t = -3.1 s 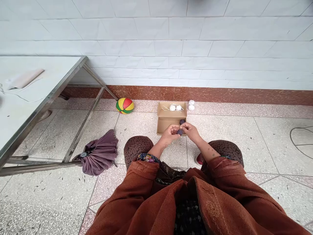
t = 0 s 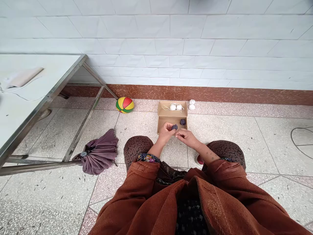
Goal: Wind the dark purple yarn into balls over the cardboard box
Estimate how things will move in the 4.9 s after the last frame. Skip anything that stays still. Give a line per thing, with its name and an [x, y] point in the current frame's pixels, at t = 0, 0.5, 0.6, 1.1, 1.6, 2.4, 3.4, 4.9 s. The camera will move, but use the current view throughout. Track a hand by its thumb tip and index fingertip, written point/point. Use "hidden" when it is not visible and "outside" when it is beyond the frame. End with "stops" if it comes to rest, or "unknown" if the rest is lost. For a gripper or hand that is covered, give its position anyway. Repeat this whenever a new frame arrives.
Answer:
dark purple yarn ball: [175, 127] [181, 132] [179, 129] [180, 133] [177, 129] [180, 132] [182, 116] [177, 101]
left hand: [176, 130]/[172, 126] [181, 136]/[179, 129] [179, 132]/[176, 126] [181, 136]/[179, 126] [178, 132]/[177, 128] [182, 137]/[181, 128] [182, 120]/[179, 108] [179, 103]/[175, 100]
right hand: [175, 137]/[176, 138] [183, 127]/[183, 130] [180, 130]/[181, 133] [183, 127]/[183, 129] [180, 131]/[180, 133] [180, 128]/[180, 130] [181, 109]/[180, 111] [178, 112]/[178, 115]

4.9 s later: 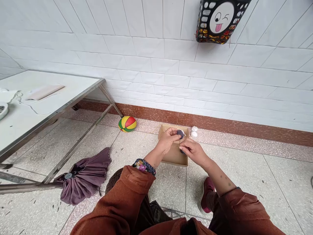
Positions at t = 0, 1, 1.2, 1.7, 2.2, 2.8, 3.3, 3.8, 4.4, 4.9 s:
dark purple yarn ball: [180, 134] [184, 134] [189, 139] [186, 133] [189, 137] [184, 132] [192, 142] [183, 132] [189, 140] [182, 132]
left hand: [182, 137]/[179, 132] [186, 136]/[183, 130] [191, 142]/[187, 132] [187, 135]/[184, 128] [192, 142]/[188, 132] [185, 134]/[182, 126] [193, 146]/[193, 134] [184, 135]/[181, 127] [189, 143]/[189, 132] [183, 134]/[179, 125]
right hand: [181, 147]/[180, 149] [185, 143]/[184, 145] [192, 136]/[190, 139] [188, 139]/[188, 142] [193, 140]/[192, 143] [184, 146]/[183, 149] [196, 133]/[195, 136] [181, 148]/[180, 151] [192, 134]/[191, 138] [179, 150]/[178, 153]

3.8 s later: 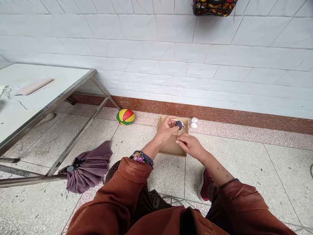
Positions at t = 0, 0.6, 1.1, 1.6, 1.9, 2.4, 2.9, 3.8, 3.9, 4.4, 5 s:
dark purple yarn ball: [179, 125] [185, 133] [177, 124] [186, 133] [181, 127] [178, 127] [185, 134] [180, 127] [181, 130] [185, 132] [181, 130]
left hand: [179, 128]/[176, 119] [185, 136]/[185, 124] [178, 127]/[175, 117] [186, 136]/[186, 124] [181, 129]/[180, 119] [180, 130]/[177, 119] [186, 138]/[185, 126] [180, 129]/[178, 123] [183, 133]/[180, 125] [185, 133]/[184, 126] [183, 132]/[179, 126]
right hand: [176, 141]/[176, 144] [188, 126]/[187, 130] [175, 143]/[173, 146] [189, 126]/[188, 130] [181, 133]/[180, 136] [183, 136]/[180, 137] [188, 128]/[187, 131] [181, 139]/[178, 141] [183, 136]/[180, 137] [187, 129]/[186, 133] [182, 137]/[179, 138]

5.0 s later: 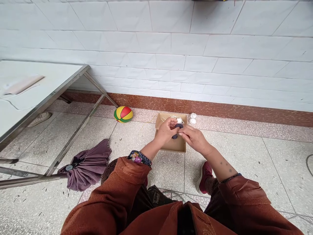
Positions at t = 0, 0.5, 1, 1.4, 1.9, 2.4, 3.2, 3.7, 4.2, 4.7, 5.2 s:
dark purple yarn ball: [179, 127] [182, 126] [183, 132] [183, 126] [180, 128] [181, 124] [184, 127] [181, 131] [179, 124] [185, 132] [180, 129]
left hand: [181, 129]/[177, 123] [182, 127]/[178, 120] [185, 134]/[181, 125] [181, 126]/[180, 120] [183, 131]/[179, 123] [179, 126]/[177, 119] [182, 129]/[181, 121] [183, 133]/[181, 125] [178, 125]/[176, 120] [183, 132]/[183, 126] [180, 131]/[179, 124]
right hand: [180, 134]/[177, 134] [181, 130]/[180, 132] [185, 128]/[184, 130] [182, 129]/[182, 132] [184, 130]/[183, 132] [179, 132]/[178, 135] [184, 129]/[182, 131] [185, 128]/[184, 130] [181, 135]/[178, 136] [186, 126]/[186, 130] [185, 129]/[184, 131]

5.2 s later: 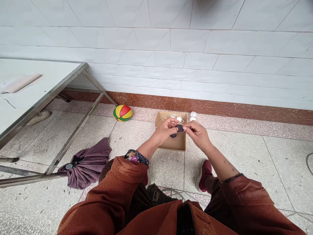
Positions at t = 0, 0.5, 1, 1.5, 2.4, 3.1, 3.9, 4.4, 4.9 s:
left hand: [179, 130]/[179, 123] [176, 123]/[176, 119] [182, 132]/[182, 126] [177, 127]/[177, 121] [178, 130]/[178, 123] [177, 127]/[177, 121] [183, 129]/[181, 126] [184, 132]/[183, 127] [179, 128]/[177, 123]
right hand: [184, 128]/[183, 130] [179, 132]/[179, 134] [187, 124]/[186, 128] [179, 134]/[177, 136] [183, 130]/[181, 131] [179, 135]/[176, 136] [187, 126]/[185, 128] [186, 125]/[185, 127] [180, 131]/[178, 133]

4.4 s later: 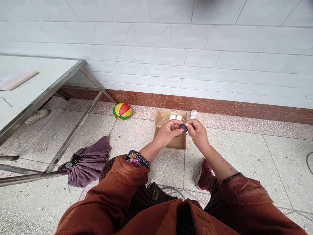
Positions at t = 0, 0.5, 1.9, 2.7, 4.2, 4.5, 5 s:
dark purple yarn ball: [183, 129] [179, 125] [178, 126] [177, 124] [177, 126] [182, 133] [182, 130]
left hand: [185, 130]/[183, 125] [179, 126]/[178, 122] [180, 130]/[177, 121] [178, 126]/[174, 119] [179, 128]/[176, 121] [183, 135]/[181, 125] [182, 132]/[184, 126]
right hand: [187, 124]/[186, 126] [180, 130]/[178, 132] [181, 130]/[179, 131] [177, 135]/[173, 136] [178, 135]/[176, 138] [185, 128]/[182, 130] [184, 129]/[183, 132]

